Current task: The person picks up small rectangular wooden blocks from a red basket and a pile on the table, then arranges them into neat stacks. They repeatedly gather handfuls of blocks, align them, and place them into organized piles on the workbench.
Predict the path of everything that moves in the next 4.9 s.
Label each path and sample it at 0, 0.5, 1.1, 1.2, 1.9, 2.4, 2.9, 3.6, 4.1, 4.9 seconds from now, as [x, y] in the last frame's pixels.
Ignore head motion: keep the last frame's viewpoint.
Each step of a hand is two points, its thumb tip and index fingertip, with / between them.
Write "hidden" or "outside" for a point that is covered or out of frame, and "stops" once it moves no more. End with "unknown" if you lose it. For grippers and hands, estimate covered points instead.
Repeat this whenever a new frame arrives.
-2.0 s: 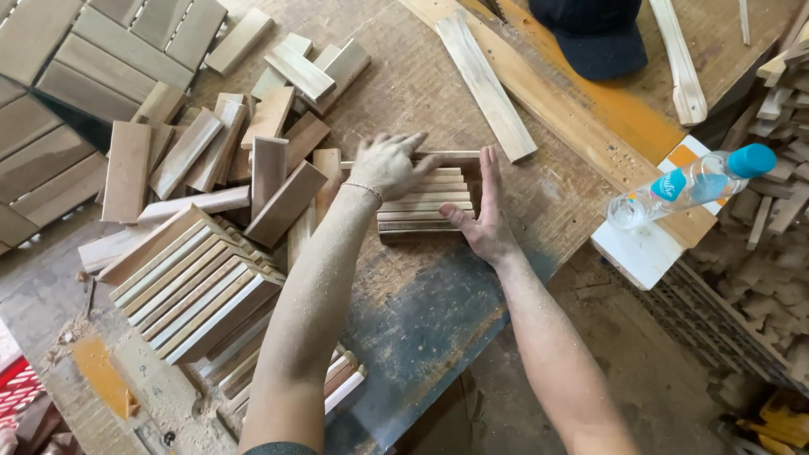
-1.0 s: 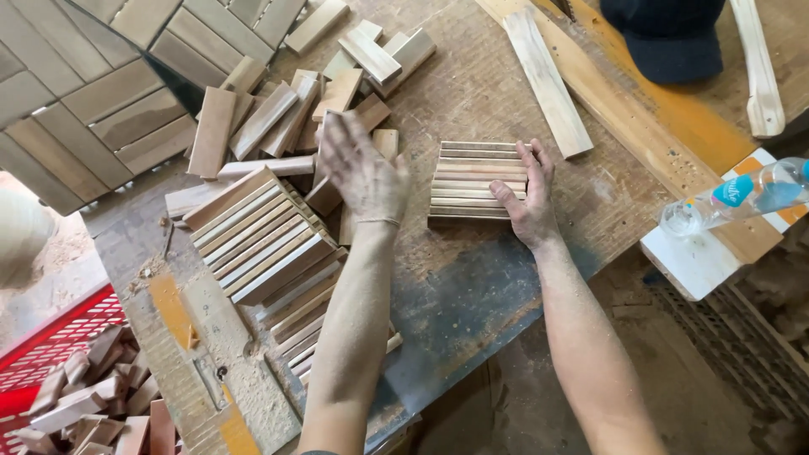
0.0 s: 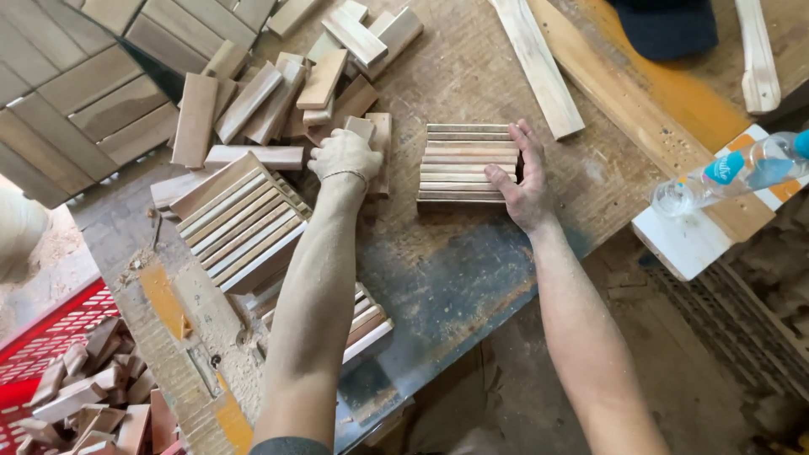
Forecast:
row of wooden blocks: [469, 164] [469, 164] [468, 164] [469, 162] [470, 164] [469, 169] [473, 167] [475, 181] [425, 223] [284, 326]
handful of wooden blocks: [356, 136] [380, 132] [466, 85] [469, 94] [484, 109] [473, 113] stops
left hand: [371, 151]/[338, 142] [400, 164]/[355, 141] [463, 114]/[470, 67] [468, 120]/[474, 81] [469, 92]/[461, 83] [428, 98]/[429, 82] [434, 132]/[429, 117] [431, 162]/[422, 144] [379, 223]/[355, 186] [263, 347]/[209, 325]
right hand: [487, 170]/[513, 126] [487, 169]/[513, 126] [491, 166]/[525, 118] [491, 163]/[527, 113] [507, 117]/[547, 87] [513, 105]/[528, 84] [515, 147]/[530, 121] [519, 168]/[529, 136] [471, 211]/[477, 164] [290, 308]/[298, 252]

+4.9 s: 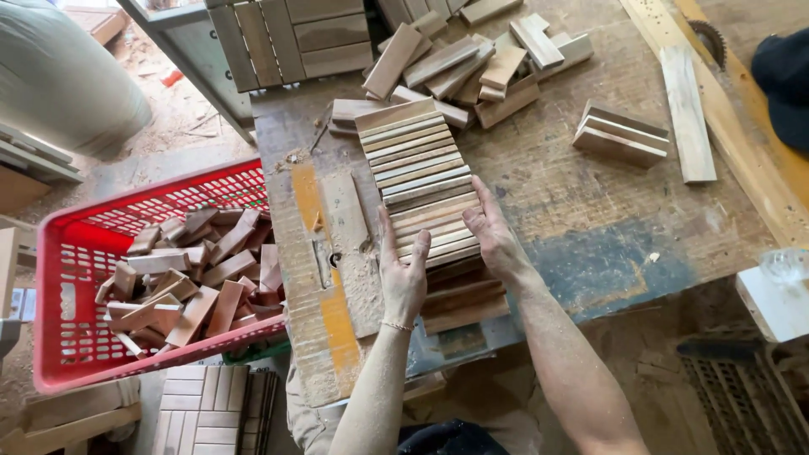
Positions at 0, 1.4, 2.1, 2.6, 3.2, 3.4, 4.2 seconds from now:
handful of wooden blocks: [621, 136] [614, 126] [611, 151] [603, 163] [580, 235] [561, 257] [509, 268]
light tan wooden block: [502, 66] [502, 66] [502, 66] [514, 71] [540, 173] stops
left hand: [430, 234]/[382, 205] [562, 284]/[553, 231] [548, 100]/[521, 38] [525, 92]/[515, 79] [548, 233]/[548, 213] [509, 276]/[517, 234] [428, 372]/[414, 338]
right hand: [463, 211]/[473, 175] [603, 153]/[639, 92] [607, 175]/[633, 141] [594, 188]/[620, 151] [563, 263]/[596, 228] [549, 285]/[578, 241] [504, 291]/[538, 249]

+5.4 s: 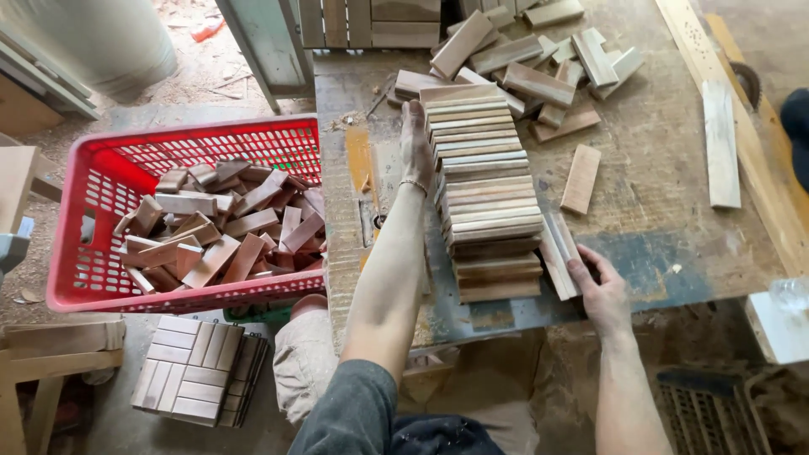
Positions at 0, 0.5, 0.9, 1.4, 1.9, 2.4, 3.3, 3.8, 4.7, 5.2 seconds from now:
handful of wooden blocks: [557, 253] [587, 225] [587, 225] [587, 225] [574, 247] [565, 264] stops
tall stack of wooden blocks: [471, 133] [480, 136] [498, 129] [505, 133] stops
brown wooden block: hidden hidden hidden hidden hidden [607, 257] [348, 277] [363, 264] [374, 284] [372, 286]
left hand: [415, 102]/[408, 101] [429, 104]/[424, 97] [454, 101]/[446, 89] [463, 115]/[449, 103] [531, 212]/[488, 168] [405, 312]/[397, 280] [342, 298]/[335, 270] [363, 292]/[351, 259] [362, 298]/[364, 276] [362, 302]/[363, 284]
right hand: [568, 260]/[578, 248] [579, 150]/[580, 132] [547, 83]/[529, 72] [581, 99]/[576, 90] [575, 250]/[581, 238] [622, 252]/[623, 250] [351, 296]/[356, 259] [373, 280]/[374, 250] [379, 294]/[379, 269] [377, 298]/[377, 275]

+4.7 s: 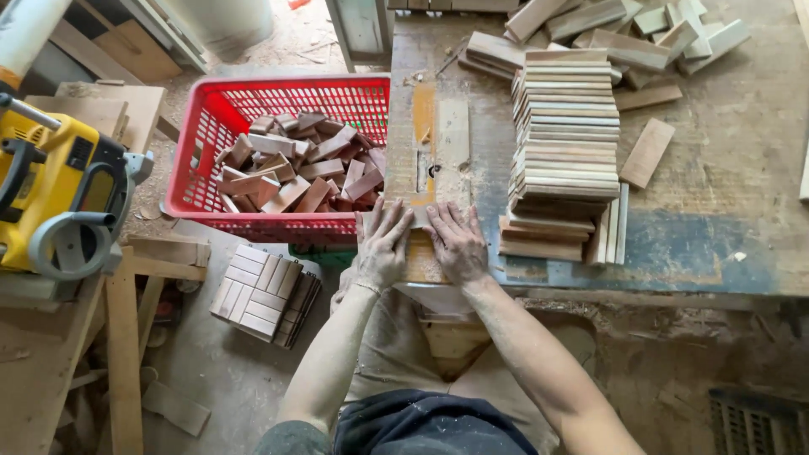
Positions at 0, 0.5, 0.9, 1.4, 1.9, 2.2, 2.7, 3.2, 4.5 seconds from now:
brown wooden block: [420, 219] [391, 232] [360, 222] [363, 185] [372, 147] [372, 128] [384, 94] [325, 149] [368, 141]
left hand: [408, 231]/[412, 211] [408, 234]/[410, 218] [397, 241]/[400, 226] [403, 219]/[408, 202] [408, 180]/[411, 163] [411, 163]/[415, 147] [417, 125]/[422, 109] [370, 171]/[353, 162] [404, 182]/[409, 166]
right hand: [423, 228]/[426, 206] [420, 231]/[423, 211] [403, 241]/[413, 221] [408, 217]/[417, 195] [414, 176]/[421, 158] [414, 158]/[421, 140] [418, 119]/[424, 102] [390, 204]/[413, 171] [405, 177]/[415, 151]

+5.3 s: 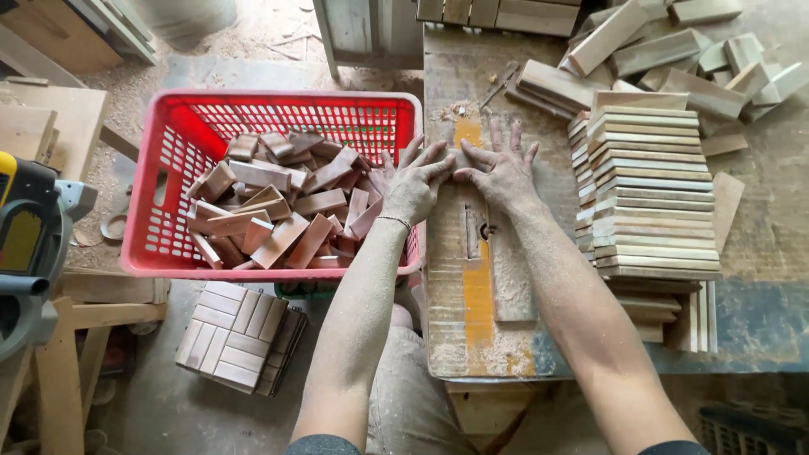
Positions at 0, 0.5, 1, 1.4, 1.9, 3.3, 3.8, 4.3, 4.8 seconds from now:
brown wooden block: [456, 159] [432, 206] [293, 212] [342, 251] stops
brown wooden block: hidden hidden hidden hidden [750, 334] [473, 278] [469, 245] [466, 196] [441, 185]
left hand: [448, 175]/[455, 158] [430, 192]/[438, 202] [282, 232]/[264, 246] [510, 328]/[503, 296] [554, 385]/[564, 372] [456, 274]/[455, 255] [453, 246]/[457, 229] [451, 204]/[454, 189] [432, 197]/[428, 180]
right hand: [455, 173]/[461, 143] [465, 200]/[459, 178] [565, 297]/[558, 269] [674, 325]/[707, 314] [720, 337]/[734, 337] [460, 279]/[470, 244] [464, 248]/[469, 217] [459, 205]/[467, 175] [474, 224]/[491, 186]

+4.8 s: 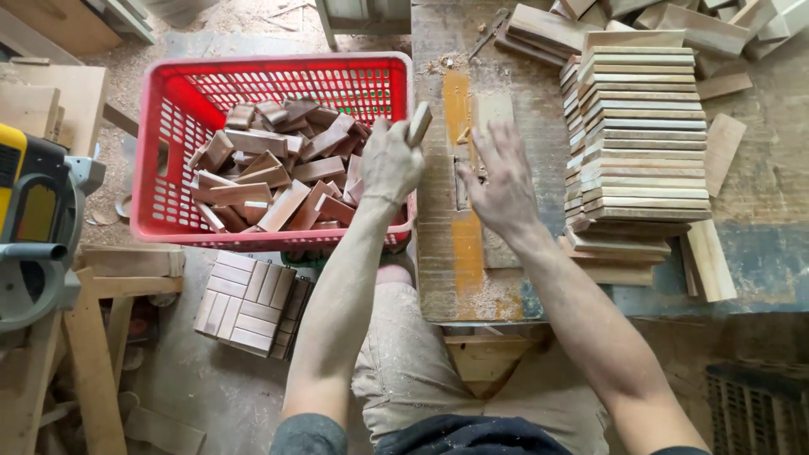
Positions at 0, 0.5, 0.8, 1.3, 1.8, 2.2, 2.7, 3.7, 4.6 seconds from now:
brown wooden block: [417, 126] [416, 280] [440, 270] [451, 210] [451, 180] [448, 147] [443, 95] [275, 196] [275, 196]
tan wooden block: [613, 274] [613, 274] [613, 274] [613, 274] [613, 274] [613, 274] [613, 274] [613, 274] [484, 295]
left hand: [417, 148]/[413, 131] [419, 275]/[390, 261] [435, 278]/[415, 238] [447, 223]/[448, 201] [442, 192]/[445, 174] [441, 163]/[443, 144] [438, 116]/[433, 96] [529, 275]/[523, 247] [471, 313]/[433, 286]
right hand: [457, 170]/[472, 130] [436, 295]/[441, 256] [456, 285]/[459, 243] [453, 224]/[457, 191] [456, 192]/[455, 165] [453, 159]/[452, 134] [471, 109]/[452, 89] [656, 291]/[688, 269] [515, 315]/[529, 299]

